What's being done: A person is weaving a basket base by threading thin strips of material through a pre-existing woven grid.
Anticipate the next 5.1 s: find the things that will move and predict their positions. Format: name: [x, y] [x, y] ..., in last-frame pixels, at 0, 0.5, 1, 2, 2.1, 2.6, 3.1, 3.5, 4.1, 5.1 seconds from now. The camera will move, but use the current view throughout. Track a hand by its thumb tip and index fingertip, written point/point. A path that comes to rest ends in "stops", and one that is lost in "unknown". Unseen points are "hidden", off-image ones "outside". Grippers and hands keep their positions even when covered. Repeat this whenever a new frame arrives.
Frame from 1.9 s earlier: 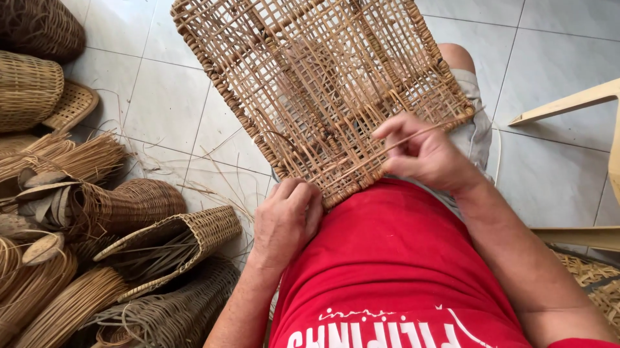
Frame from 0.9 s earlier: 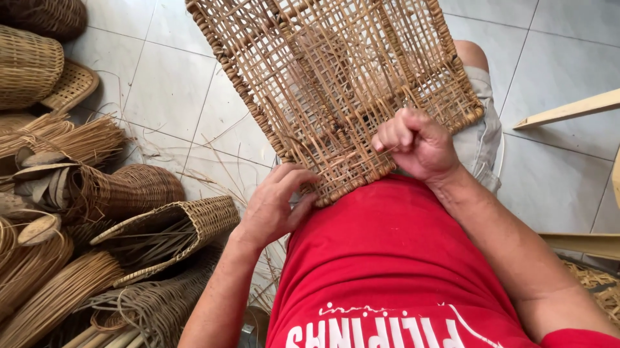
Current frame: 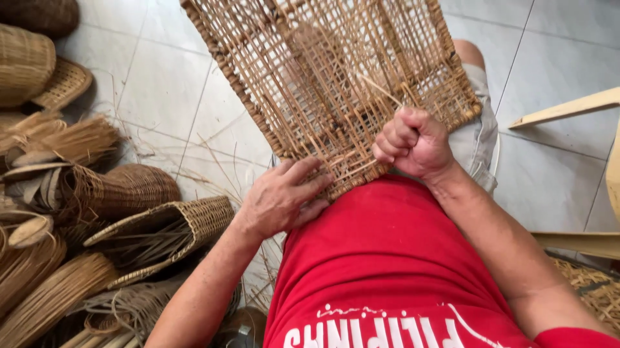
thin rattan weaving strip: [374, 161] [375, 157] [379, 156] [384, 155] [382, 155] [384, 153] [430, 108] [447, 99] [481, 99] [320, 157]
left hand: [329, 199]/[332, 177] [336, 198]/[339, 175] [336, 199]/[347, 170] [330, 178]/[334, 170] [337, 196]/[331, 179] [342, 197]/[333, 186] [341, 190]/[335, 169] [342, 189]/[339, 165] [385, 166]/[378, 163] [308, 153]/[322, 153]
right hand: [407, 113]/[415, 142] [415, 106]/[420, 139] [424, 102]/[424, 134] [426, 103]/[430, 132] [425, 104]/[430, 133] [430, 100]/[432, 128] [450, 87]/[416, 97] [461, 83]/[426, 80] [491, 96]/[440, 91] [363, 167]/[356, 164]

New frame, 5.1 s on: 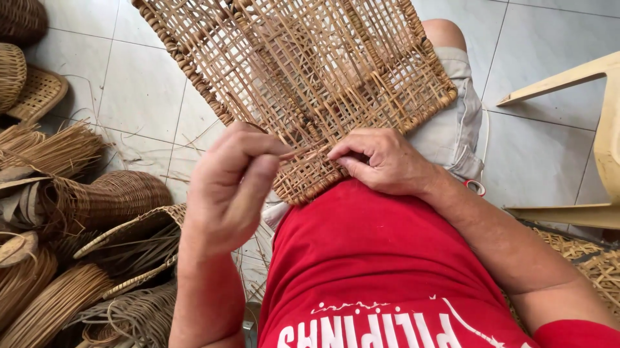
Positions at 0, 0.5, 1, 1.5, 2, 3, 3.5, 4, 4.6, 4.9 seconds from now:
thin rattan weaving strip: [289, 155] [306, 156] [315, 157] [268, 168] [291, 129] [312, 193] [295, 170] [309, 197] [319, 195] [324, 195]
left hand: [267, 155]/[283, 153] [306, 169]/[290, 174] [308, 162]/[312, 147] [256, 120]/[270, 111] [284, 133]/[288, 124] [312, 175]/[308, 172] [296, 169]/[293, 166] [308, 178]/[303, 178] [313, 173]/[315, 167] [320, 172]/[321, 168]
right hand: [339, 160]/[331, 157] [340, 156]/[331, 153] [321, 170]/[319, 162] [322, 174]/[320, 171] [329, 168]/[327, 168] [337, 158]/[329, 159] [337, 157]/[330, 158] [335, 163]/[330, 163] [330, 165]/[321, 166] [328, 172]/[319, 170]

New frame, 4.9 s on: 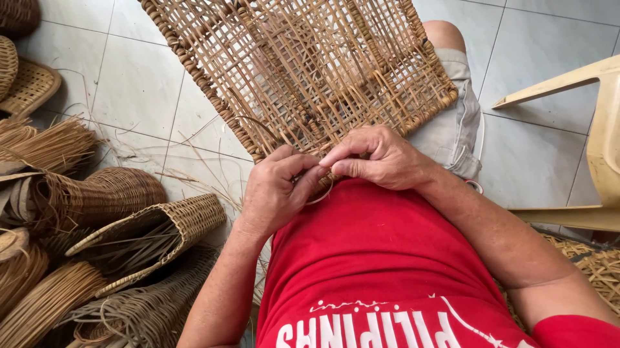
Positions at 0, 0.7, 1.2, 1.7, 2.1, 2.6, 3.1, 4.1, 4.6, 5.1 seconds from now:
thin rattan weaving strip: [325, 191] [327, 184] [327, 182] [310, 163] [318, 153] [317, 173] [317, 192] [320, 196] stops
left hand: [321, 168]/[322, 165] [324, 179]/[322, 174] [320, 180]/[316, 173] [302, 184]/[297, 189] [305, 174]/[304, 181] [320, 162]/[316, 173] [305, 169]/[300, 180] [309, 176]/[299, 184] [307, 172]/[304, 184] [314, 178]/[303, 185]
right hand: [330, 168]/[320, 166] [333, 181]/[333, 176] [335, 177]/[334, 175] [341, 162]/[329, 148] [340, 163]/[330, 148] [340, 161]/[331, 147] [342, 152]/[333, 141] [355, 131]/[348, 122] stops

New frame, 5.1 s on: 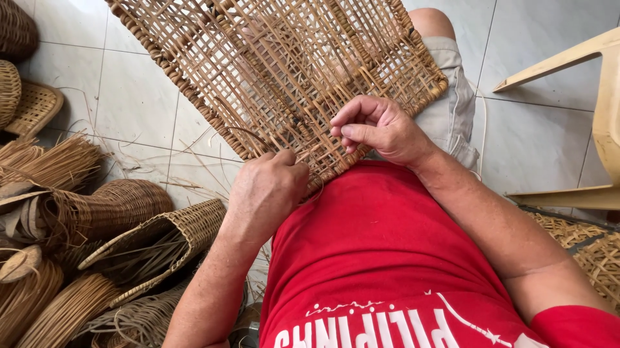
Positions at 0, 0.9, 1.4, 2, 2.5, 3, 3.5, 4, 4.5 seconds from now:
thin rattan weaving strip: [315, 196] [317, 195] [318, 196] [318, 181] [338, 165] [300, 168] [371, 131] [380, 136] [351, 146]
left hand: [306, 180]/[296, 188] [309, 177]/[300, 183] [309, 176]/[302, 179] [325, 217]/[308, 142] [346, 178]/[336, 163] [256, 177]/[264, 142] [310, 169]/[303, 171] [314, 181]/[305, 178] [315, 175]/[308, 172]
right hand: [341, 132]/[335, 124] [329, 161]/[343, 164] [327, 158]/[337, 158] [352, 152]/[359, 152] [349, 155]/[357, 154] [359, 152]/[366, 152] [437, 100]/[438, 107] [411, 133]/[394, 108] [358, 120]/[352, 148]

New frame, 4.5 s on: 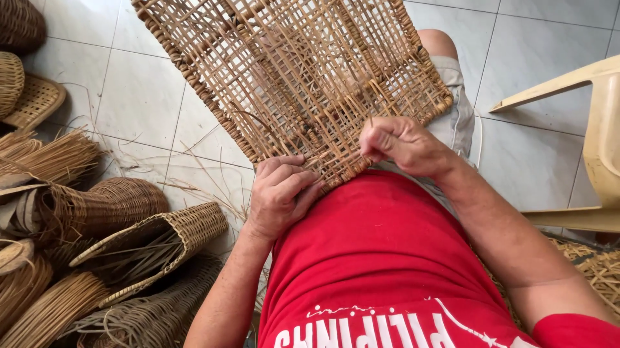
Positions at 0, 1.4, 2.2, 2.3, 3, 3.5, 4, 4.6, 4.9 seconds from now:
thin rattan weaving strip: [360, 155] [397, 119] [399, 115] [399, 116] [400, 113] [404, 118] [402, 125] [400, 113] [402, 112]
left hand: [324, 182]/[317, 178] [337, 167]/[338, 153] [334, 172]/[337, 155] [333, 172]/[336, 155] [332, 183]/[330, 150] [330, 180]/[326, 154] [329, 180]/[338, 151] [323, 180]/[344, 154] [324, 180]/[345, 151]
right hand: [369, 131]/[361, 157] [420, 72]/[427, 101] [420, 70]/[425, 100] [420, 70]/[424, 100] [425, 65]/[430, 95] [436, 72]/[445, 103] [439, 86]/[449, 121] [429, 67]/[432, 96] [428, 67]/[432, 96]

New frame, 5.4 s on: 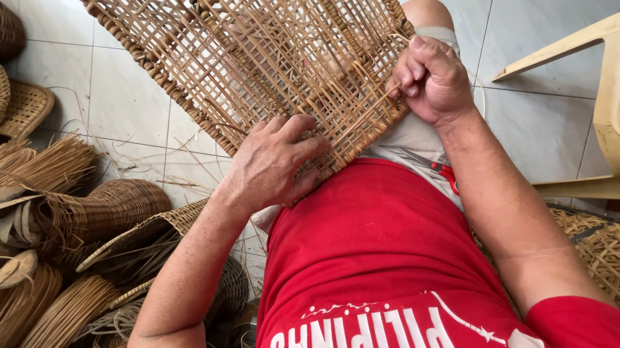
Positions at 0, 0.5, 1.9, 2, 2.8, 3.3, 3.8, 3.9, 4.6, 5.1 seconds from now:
thin rattan weaving strip: [387, 94] [391, 98] [402, 111] [400, 125] [330, 137] [329, 150] [253, 201] [253, 201] [248, 180] [294, 136]
left hand: [317, 174]/[326, 144] [321, 171]/[323, 147] [322, 174]/[330, 144] [326, 172]/[333, 142] [335, 174]/[344, 162] [314, 176]/[324, 158] [289, 191]/[300, 168] [288, 191]/[299, 171] [268, 183]/[278, 166] [324, 142]/[336, 122]
right hand: [413, 41]/[419, 74] [418, 53]/[429, 80] [447, 64]/[448, 104] [442, 91]/[445, 127] [361, 148]/[376, 177] [382, 140]/[335, 140] [357, 108]/[346, 121] [361, 103]/[352, 115] [354, 108]/[344, 117] [359, 101]/[349, 110]

